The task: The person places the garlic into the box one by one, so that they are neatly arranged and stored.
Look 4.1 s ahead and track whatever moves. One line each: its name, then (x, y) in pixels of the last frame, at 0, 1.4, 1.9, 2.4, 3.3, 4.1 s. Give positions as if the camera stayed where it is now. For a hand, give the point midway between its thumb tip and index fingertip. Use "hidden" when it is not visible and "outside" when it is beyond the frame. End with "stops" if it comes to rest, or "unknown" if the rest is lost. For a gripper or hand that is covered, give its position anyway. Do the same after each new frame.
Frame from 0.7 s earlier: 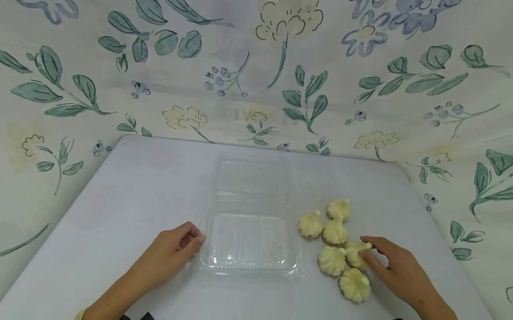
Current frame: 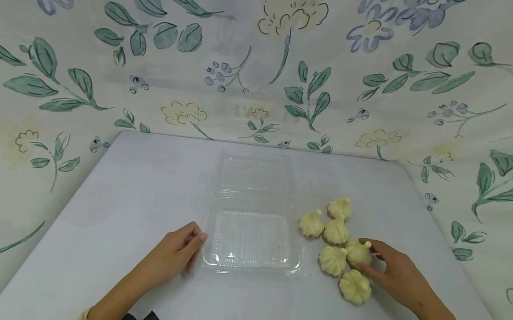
pale yellow garlic bulb: (358, 254) (358, 236) (329, 221) (285, 212) (240, 217) (244, 208)
right hand: (350, 254) (351, 238) (324, 224) (280, 215) (235, 220) (239, 213)

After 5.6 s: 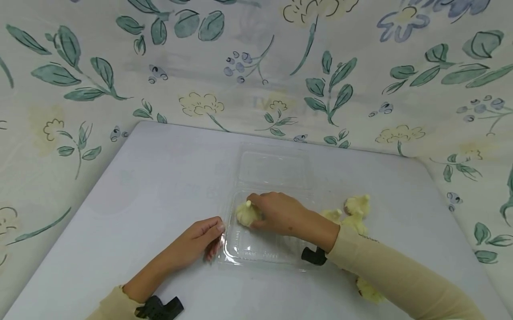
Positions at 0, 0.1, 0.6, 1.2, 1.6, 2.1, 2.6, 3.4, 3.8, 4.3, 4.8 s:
pale yellow garlic bulb: (369, 291) (369, 291) (369, 291) (369, 291) (369, 291) (369, 291) (369, 291) (369, 291) (369, 291) (375, 283) (374, 282)
right hand: (244, 216) (245, 215) (249, 218) (253, 208) (273, 208) (305, 219) (333, 238) (363, 263) (365, 273) (364, 277) (363, 280)

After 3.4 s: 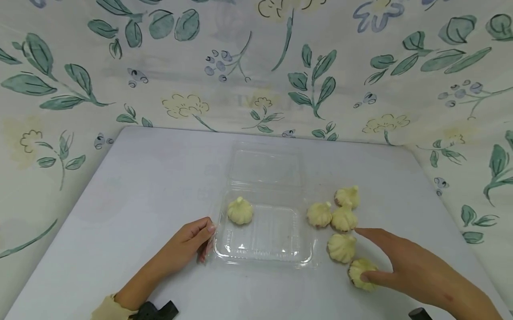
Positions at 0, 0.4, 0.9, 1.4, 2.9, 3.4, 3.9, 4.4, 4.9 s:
pale yellow garlic bulb: (363, 274) (363, 274) (363, 273) (363, 272) (349, 240) (311, 225) (275, 225) (248, 234) (237, 239)
right hand: (352, 254) (354, 263) (354, 268) (353, 270) (343, 240) (306, 227) (270, 225) (242, 233) (230, 238)

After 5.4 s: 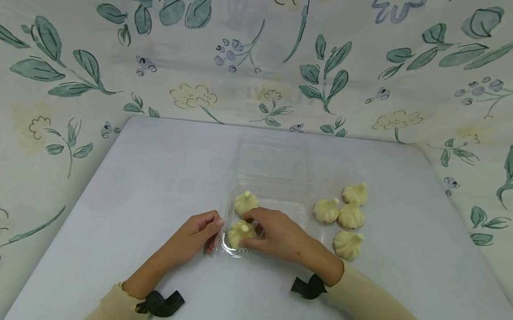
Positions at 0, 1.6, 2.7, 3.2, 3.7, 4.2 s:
right hand: (235, 234) (249, 231) (283, 229) (309, 228) (328, 229) (340, 232)

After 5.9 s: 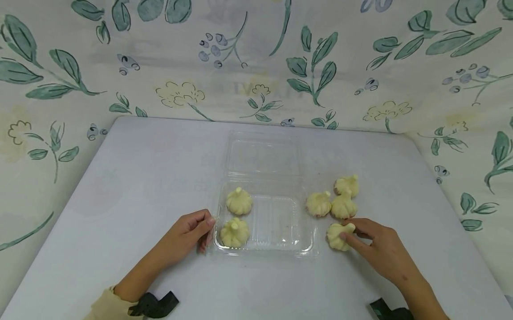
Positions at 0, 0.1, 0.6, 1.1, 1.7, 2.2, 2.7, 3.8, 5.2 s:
pale yellow garlic bulb: (340, 236) (340, 237) (340, 237) (340, 236) (330, 229) (314, 224) (293, 221) (266, 233) (262, 235)
right hand: (336, 230) (336, 230) (336, 230) (337, 232) (328, 225) (311, 218) (289, 217) (257, 228) (255, 230)

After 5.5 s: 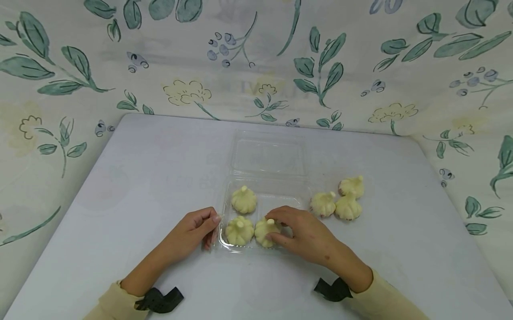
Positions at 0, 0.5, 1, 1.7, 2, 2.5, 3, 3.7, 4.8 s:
right hand: (260, 228) (267, 223) (283, 216) (310, 208) (319, 204) (324, 198) (320, 198) (319, 201) (322, 199)

